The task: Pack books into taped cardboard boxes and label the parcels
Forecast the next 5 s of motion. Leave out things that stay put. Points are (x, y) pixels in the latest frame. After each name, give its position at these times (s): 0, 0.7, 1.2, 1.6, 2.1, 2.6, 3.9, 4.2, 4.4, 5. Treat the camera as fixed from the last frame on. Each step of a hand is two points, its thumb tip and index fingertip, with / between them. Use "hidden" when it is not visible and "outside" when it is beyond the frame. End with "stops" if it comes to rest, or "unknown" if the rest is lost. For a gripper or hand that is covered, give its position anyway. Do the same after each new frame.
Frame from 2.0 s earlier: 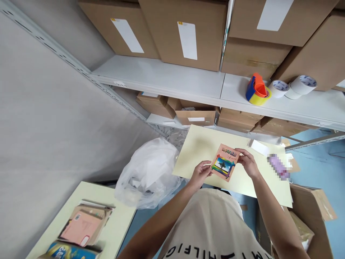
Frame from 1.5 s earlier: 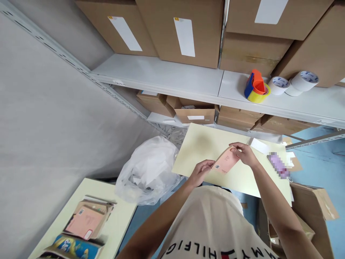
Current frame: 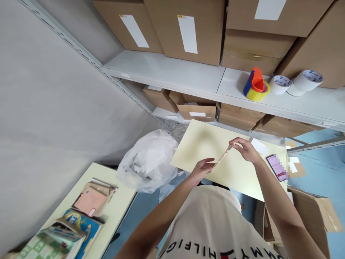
small pink book with tree picture: (222, 157) (217, 146) (206, 143) (198, 142) (193, 144) (195, 134) (195, 131) stops
orange and blue tape dispenser: (256, 85) (256, 85) (256, 85) (256, 85) (256, 85) (256, 85) (256, 85) (255, 84) (259, 96) (251, 165)
left hand: (216, 167)/(215, 160) (204, 151)/(204, 152) (195, 149)/(196, 144) (189, 148)/(191, 143) (185, 151)/(188, 146) (187, 141)/(189, 137) (245, 92)/(243, 86) (254, 88)/(250, 82) (254, 104)/(248, 96) (246, 173)/(244, 165)
right hand: (232, 145)/(229, 145) (229, 142)/(228, 136) (210, 146)/(216, 143) (201, 145)/(205, 143) (194, 149)/(197, 147) (195, 143)/(197, 138) (260, 92)/(268, 90) unknown

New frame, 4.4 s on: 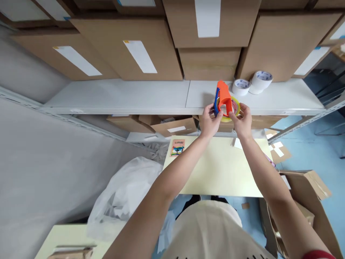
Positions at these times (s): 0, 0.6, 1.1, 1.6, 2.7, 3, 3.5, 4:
orange and blue tape dispenser: (225, 101) (241, 165) (241, 167) stops
translucent white foam wrapping sheet: hidden hidden hidden hidden (128, 209) (120, 211) (143, 202) (179, 178)
left hand: (222, 110)/(216, 104) (238, 174)/(234, 167) (239, 179)/(234, 170) (233, 184)/(229, 173) (144, 215)/(138, 205) (149, 211)/(130, 196) (143, 201)/(146, 197) (155, 184)/(157, 168)
right hand: (229, 112)/(237, 103) (241, 173)/(247, 166) (241, 175)/(247, 168) (245, 173)/(251, 167) (141, 195)/(144, 192) (143, 205)/(139, 198) (172, 182)/(175, 175) (206, 175)/(208, 167)

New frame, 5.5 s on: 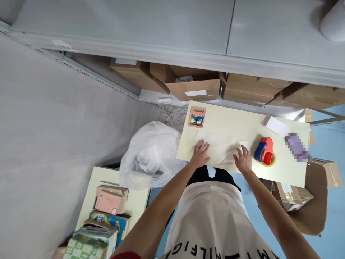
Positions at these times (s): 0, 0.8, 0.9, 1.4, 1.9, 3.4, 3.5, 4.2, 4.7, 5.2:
small pink book with tree picture: (197, 117) (197, 120) (198, 122) (227, 148) (234, 153) (228, 148) (227, 149) (232, 151) (220, 146) (215, 142)
translucent white foam wrapping sheet: (221, 150) (218, 149) (218, 149) (218, 149) (218, 149) (220, 150) (220, 150) (226, 150) (220, 147) (215, 145)
left hand: (208, 157)/(208, 144) (191, 126)/(193, 126) (192, 127)/(194, 126) (218, 152)/(220, 145) (227, 161)/(228, 151) (221, 150)/(222, 155) (220, 150)/(219, 151) (228, 154)/(226, 149) (217, 148)/(215, 147) unknown
right hand: (234, 154)/(235, 149) (201, 127)/(200, 125) (202, 129)/(203, 126) (232, 155)/(235, 155) (240, 158)/(241, 158) (225, 160)/(225, 155) (224, 159)/(224, 154) (236, 158)/(237, 154) (217, 159)/(219, 153) (219, 156)/(221, 149)

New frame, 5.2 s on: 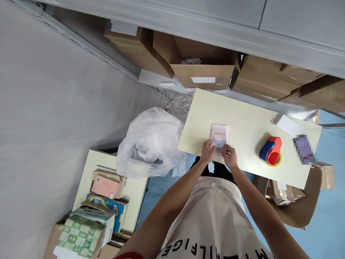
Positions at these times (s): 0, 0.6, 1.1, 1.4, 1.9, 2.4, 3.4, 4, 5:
small pink book with tree picture: (219, 137) (203, 107) (202, 105) (204, 100) stops
translucent white foam wrapping sheet: (219, 139) (203, 110) (202, 108) (204, 101) stops
brown cardboard box with white labels: (58, 243) (58, 243) (58, 243) (58, 243) (58, 243) (58, 243) outside outside outside
right hand: (222, 151)/(224, 144) (205, 125)/(206, 117) (210, 131)/(209, 123) (217, 148)/(215, 141) (183, 185)/(185, 176) (140, 256)/(143, 244) unknown

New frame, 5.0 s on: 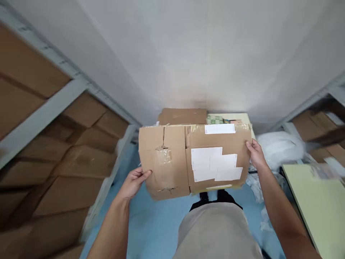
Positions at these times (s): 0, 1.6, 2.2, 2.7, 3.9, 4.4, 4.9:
brown cardboard box with white labels: (195, 158) outside outside outside outside outside outside
left hand: (152, 171)/(152, 171) outside outside unknown
right hand: (245, 141)/(243, 139) outside outside outside outside outside outside

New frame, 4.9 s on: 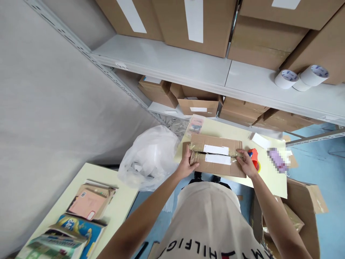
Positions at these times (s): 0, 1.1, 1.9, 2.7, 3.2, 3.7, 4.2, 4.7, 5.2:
orange and blue tape dispenser: (253, 159) (253, 159) (254, 160) (230, 150) (230, 152) (233, 155) (235, 156) (265, 161) (263, 161)
brown cardboard box with white labels: (217, 155) (218, 151) (219, 141) (221, 159) (221, 159) (221, 159) (222, 157) (226, 154) (223, 154)
left hand: (199, 163)/(186, 144) (213, 168)/(212, 146) (220, 155)/(211, 139) (215, 151)/(217, 147) (215, 145)/(210, 144) (197, 146)/(194, 141) (208, 170)/(211, 142) (205, 169)/(210, 141) (242, 182)/(242, 151)
right hand: (237, 156)/(236, 152) (242, 156)/(240, 148) (248, 166)/(247, 158) (238, 147)/(234, 146) (236, 152)/(233, 148) (237, 153)/(236, 151) (237, 153)/(236, 152) (265, 159)/(263, 157) (264, 159)/(259, 158)

